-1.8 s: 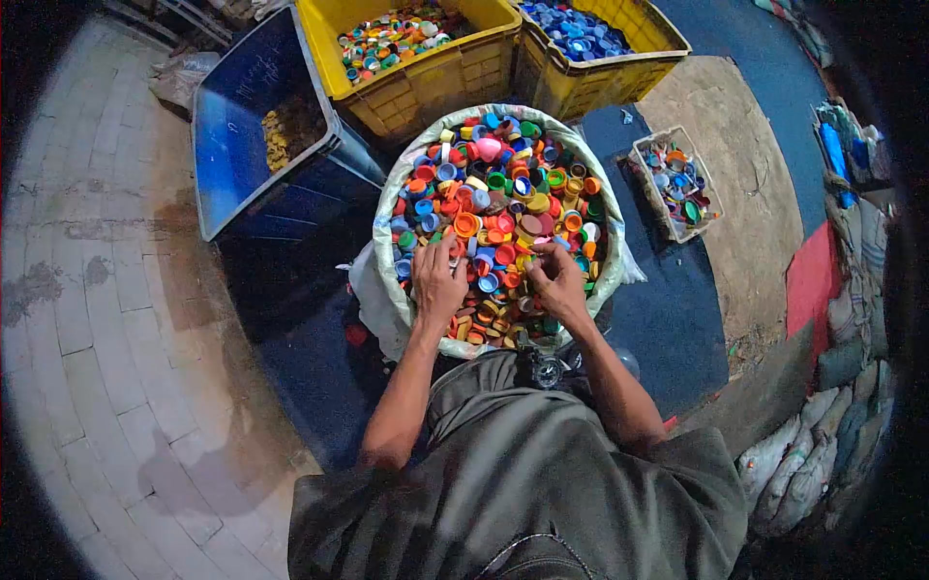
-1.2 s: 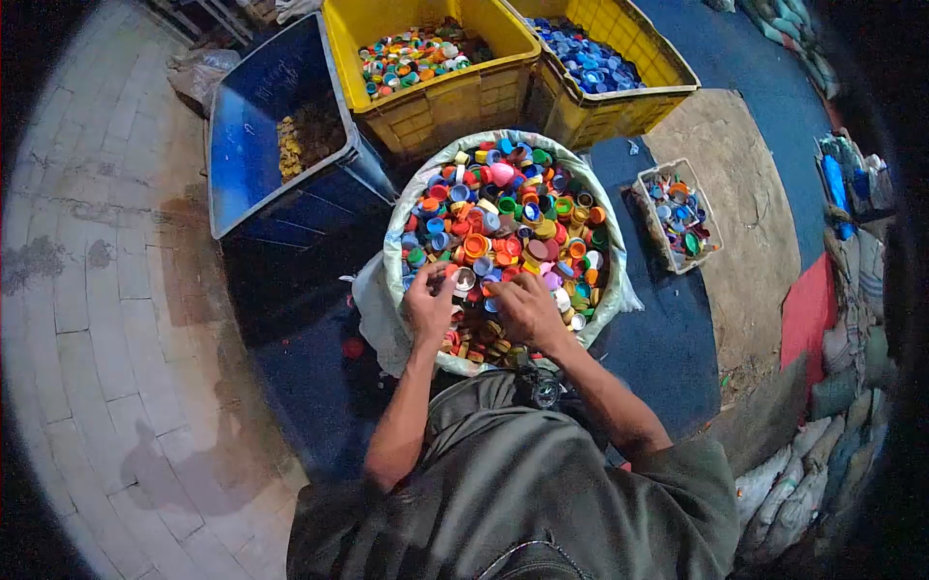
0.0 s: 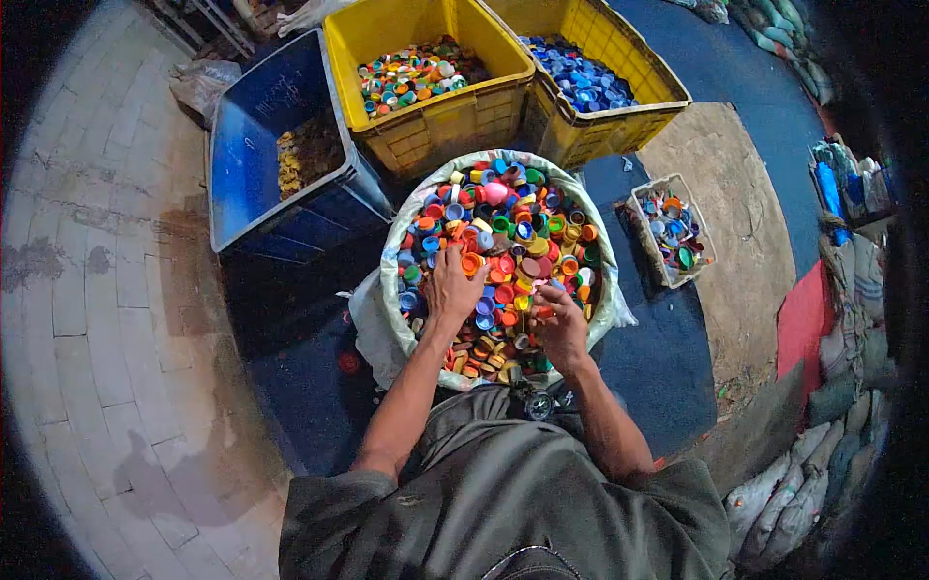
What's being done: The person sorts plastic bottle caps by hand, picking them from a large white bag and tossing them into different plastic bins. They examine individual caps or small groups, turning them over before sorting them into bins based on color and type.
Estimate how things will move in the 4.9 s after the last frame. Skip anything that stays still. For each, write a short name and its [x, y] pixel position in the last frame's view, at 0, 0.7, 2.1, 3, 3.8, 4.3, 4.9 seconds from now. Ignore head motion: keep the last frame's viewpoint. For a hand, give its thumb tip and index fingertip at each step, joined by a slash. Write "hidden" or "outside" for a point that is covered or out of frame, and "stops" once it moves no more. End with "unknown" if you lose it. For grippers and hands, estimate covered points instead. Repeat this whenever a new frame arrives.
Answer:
orange bottle caps: [470, 264] [436, 286] hidden [470, 283] [427, 128] hidden hidden
red bottle caps: hidden hidden [548, 308] [532, 288] [475, 114] hidden hidden
left hand: [487, 267]/[459, 249] [425, 256]/[441, 263] [503, 276]/[484, 275] [467, 259]/[478, 254] [377, 110]/[423, 112] [405, 186]/[407, 183] [484, 294]/[468, 278]
right hand: [554, 299]/[544, 287] [524, 313]/[519, 287] [565, 299]/[545, 283] [531, 302]/[531, 262] [480, 125]/[476, 111] [554, 194]/[551, 185] [551, 304]/[558, 286]

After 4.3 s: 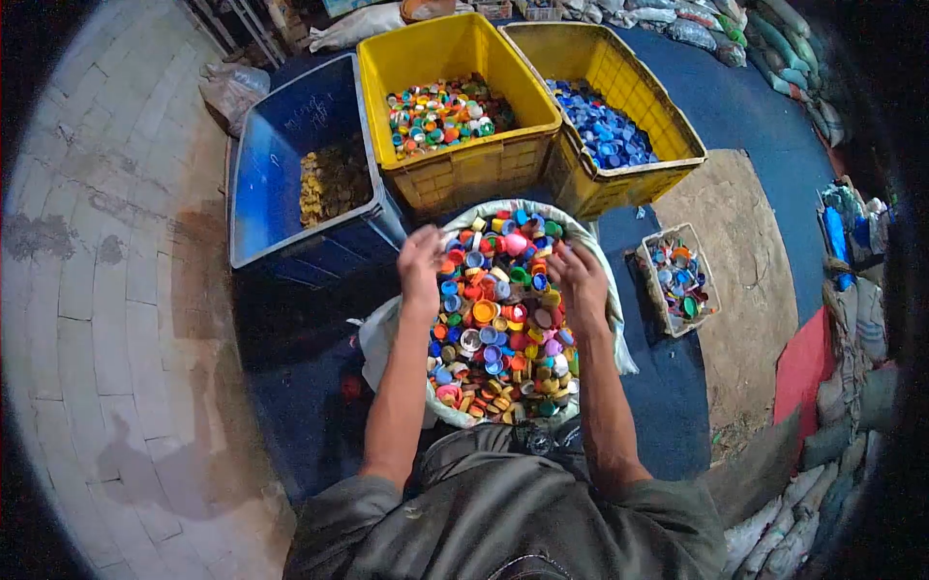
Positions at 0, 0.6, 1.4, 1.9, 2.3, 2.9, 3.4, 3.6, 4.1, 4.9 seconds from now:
light blue bottle caps: hidden hidden [449, 341] [445, 363] [447, 345] [450, 322] [452, 303] [453, 302] [447, 314] [466, 329]
blue bottle caps: hidden hidden hidden [491, 358] [493, 354] [546, 359] [554, 369] [555, 368] hidden hidden
left hand: [433, 234]/[433, 230] [497, 342]/[483, 325] [441, 334]/[445, 328] [435, 340]/[445, 343] [440, 337]/[442, 339] [431, 333]/[423, 328] [458, 310]/[449, 300] [454, 308]/[447, 298] [441, 315]/[434, 309] [459, 316]/[468, 307]
right hand: [572, 254]/[569, 244] [559, 355]/[567, 339] [539, 363]/[544, 347] [503, 382]/[494, 353] [505, 378]/[503, 348] [560, 353]/[555, 333] [570, 350]/[547, 339] [565, 348]/[546, 340] [512, 309]/[520, 275] [524, 297]/[527, 276]

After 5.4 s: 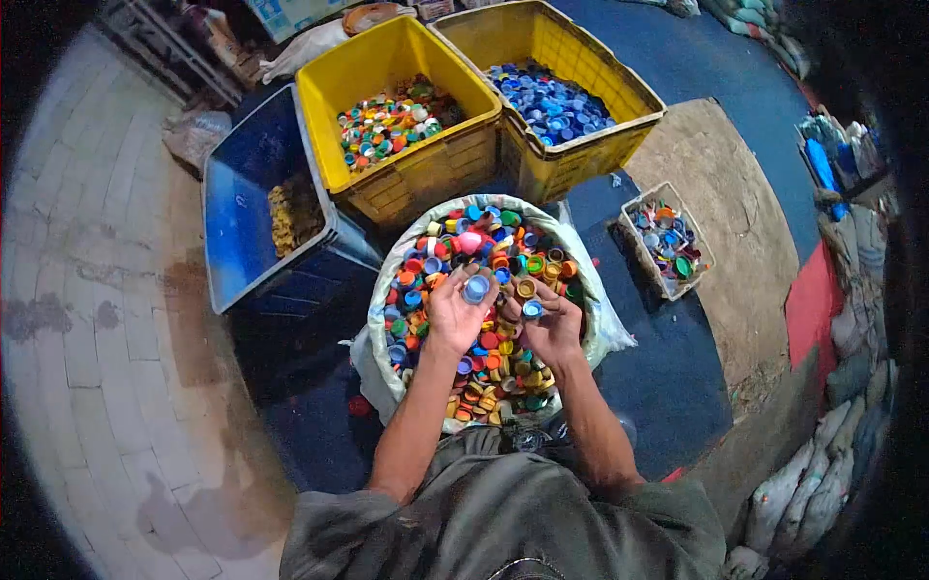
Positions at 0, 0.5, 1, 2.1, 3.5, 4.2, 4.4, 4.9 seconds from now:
light blue bottle caps: [476, 289] [514, 285] [509, 297] [499, 255] hidden hidden hidden hidden
blue bottle caps: [531, 309] [551, 302] [546, 310] [559, 280] hidden hidden hidden hidden
gold bottle caps: hidden hidden hidden hidden hidden [459, 261] [449, 284] [481, 294]
left hand: [456, 268]/[475, 267] [545, 286]/[534, 269] [535, 298]/[529, 274] [495, 233]/[500, 232] [507, 246]/[493, 218] [442, 256]/[448, 244] [427, 263]/[442, 261] [499, 294]/[484, 283]
right hand: [546, 297]/[524, 278] [551, 280]/[540, 268] [547, 284]/[535, 273] [562, 266]/[557, 257] [568, 305]/[568, 288] [519, 303]/[535, 271] [516, 300]/[528, 266] [547, 292]/[539, 278]

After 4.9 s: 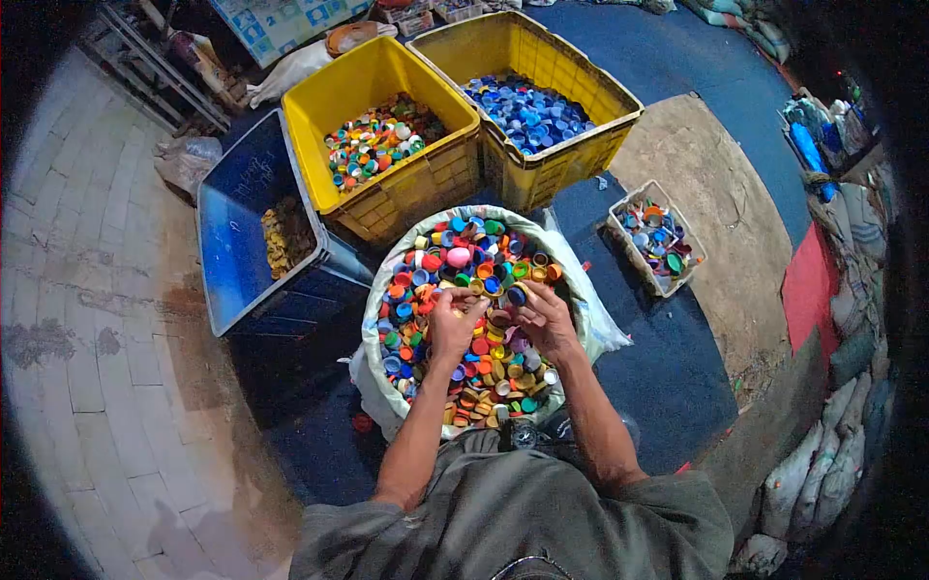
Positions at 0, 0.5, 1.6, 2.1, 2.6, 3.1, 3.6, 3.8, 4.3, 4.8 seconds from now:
gold bottle caps: [467, 302] hidden hidden hidden hidden hidden [450, 299] [443, 323] [435, 341] [364, 335]
gold bottle caps: [518, 294] [512, 315] [506, 325] [508, 322] [543, 324] [534, 331] [523, 324] [518, 322] [505, 314] [423, 311]
left hand: [485, 301]/[470, 291] [513, 332]/[503, 301] [505, 338]/[499, 313] [501, 325]/[495, 308] [478, 311]/[463, 290] [482, 289]/[476, 269] [440, 293]/[454, 289] [429, 306]/[445, 299] [424, 317]/[435, 311] [329, 326]/[357, 315]
right hand: [531, 295]/[523, 283] [516, 323]/[512, 301] [515, 320]/[504, 318] [512, 324]/[503, 312] [543, 305]/[538, 306] [525, 312]/[527, 310] [500, 303]/[505, 290] [497, 304]/[501, 292] [519, 301]/[496, 297] [431, 300]/[415, 300]

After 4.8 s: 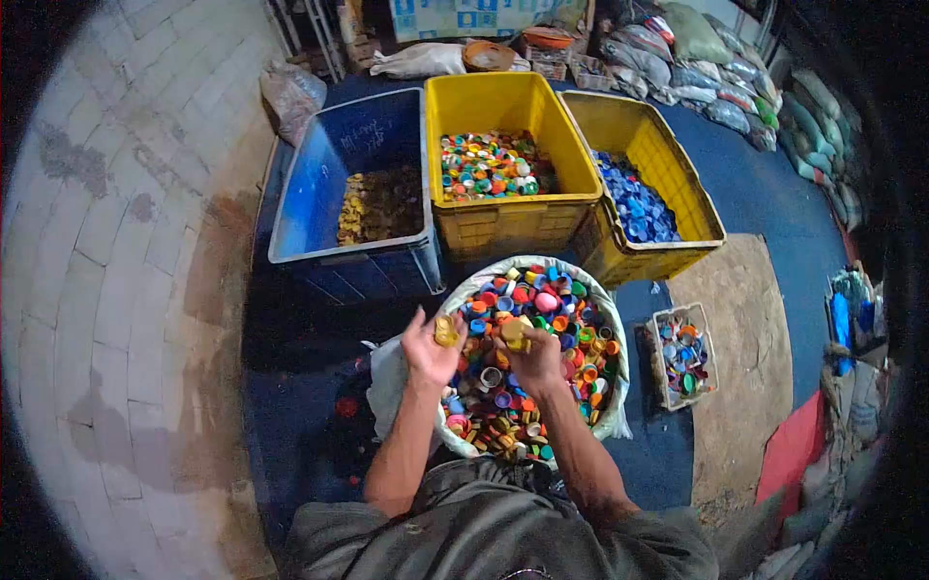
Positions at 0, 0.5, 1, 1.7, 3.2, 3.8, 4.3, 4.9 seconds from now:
yellow and orange-yellow bottle caps: hidden hidden hidden hidden hidden hidden [553, 383] [515, 391]
left hand: [417, 309]/[447, 312] [339, 245]/[378, 245] [494, 356]/[482, 337] [504, 354]/[497, 333] [514, 381]/[504, 376] [560, 397]/[546, 370] [562, 389]/[549, 367] [521, 377]/[526, 369]
right hand: [527, 329]/[510, 322] [460, 241]/[453, 227] [583, 368]/[582, 350] [577, 399]/[580, 381] [544, 401]/[559, 394] [588, 411]/[599, 402] [594, 411]/[593, 401] [575, 402]/[584, 392]

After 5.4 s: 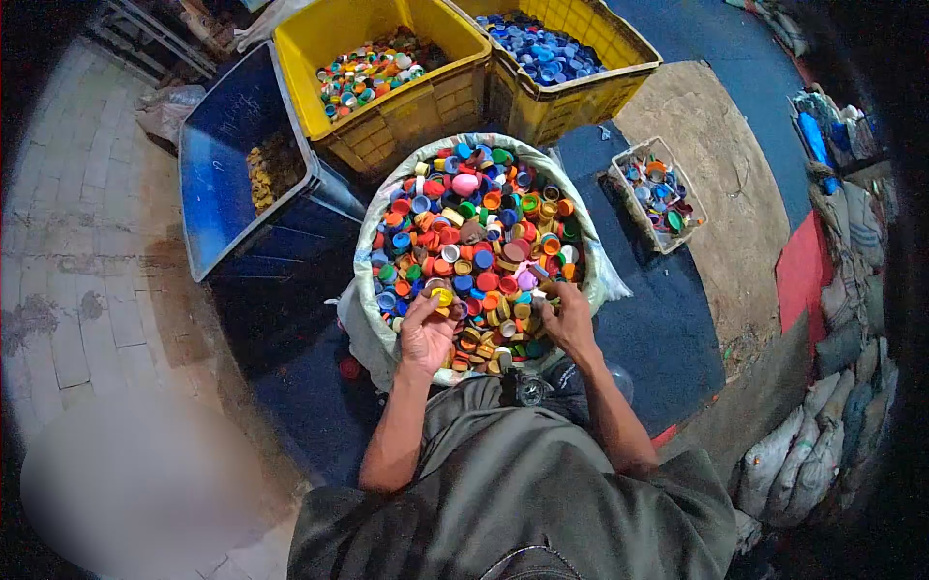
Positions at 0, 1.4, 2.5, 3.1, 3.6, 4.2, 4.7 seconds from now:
yellow and orange-yellow bottle caps: [440, 302] [439, 305] [409, 306] [386, 294] [382, 314] [382, 307] [387, 313]
left hand: [436, 298]/[440, 285] [425, 293]/[436, 278] [387, 295]/[401, 287] [360, 282]/[374, 273] [361, 301]/[373, 295] [361, 293]/[373, 285] [367, 297]/[379, 291]
right hand: [544, 304]/[550, 287] [562, 250]/[569, 244] [518, 282]/[513, 261] [465, 269]/[469, 251] [450, 266]/[446, 240] [443, 152]/[448, 156] [431, 163]/[455, 156]

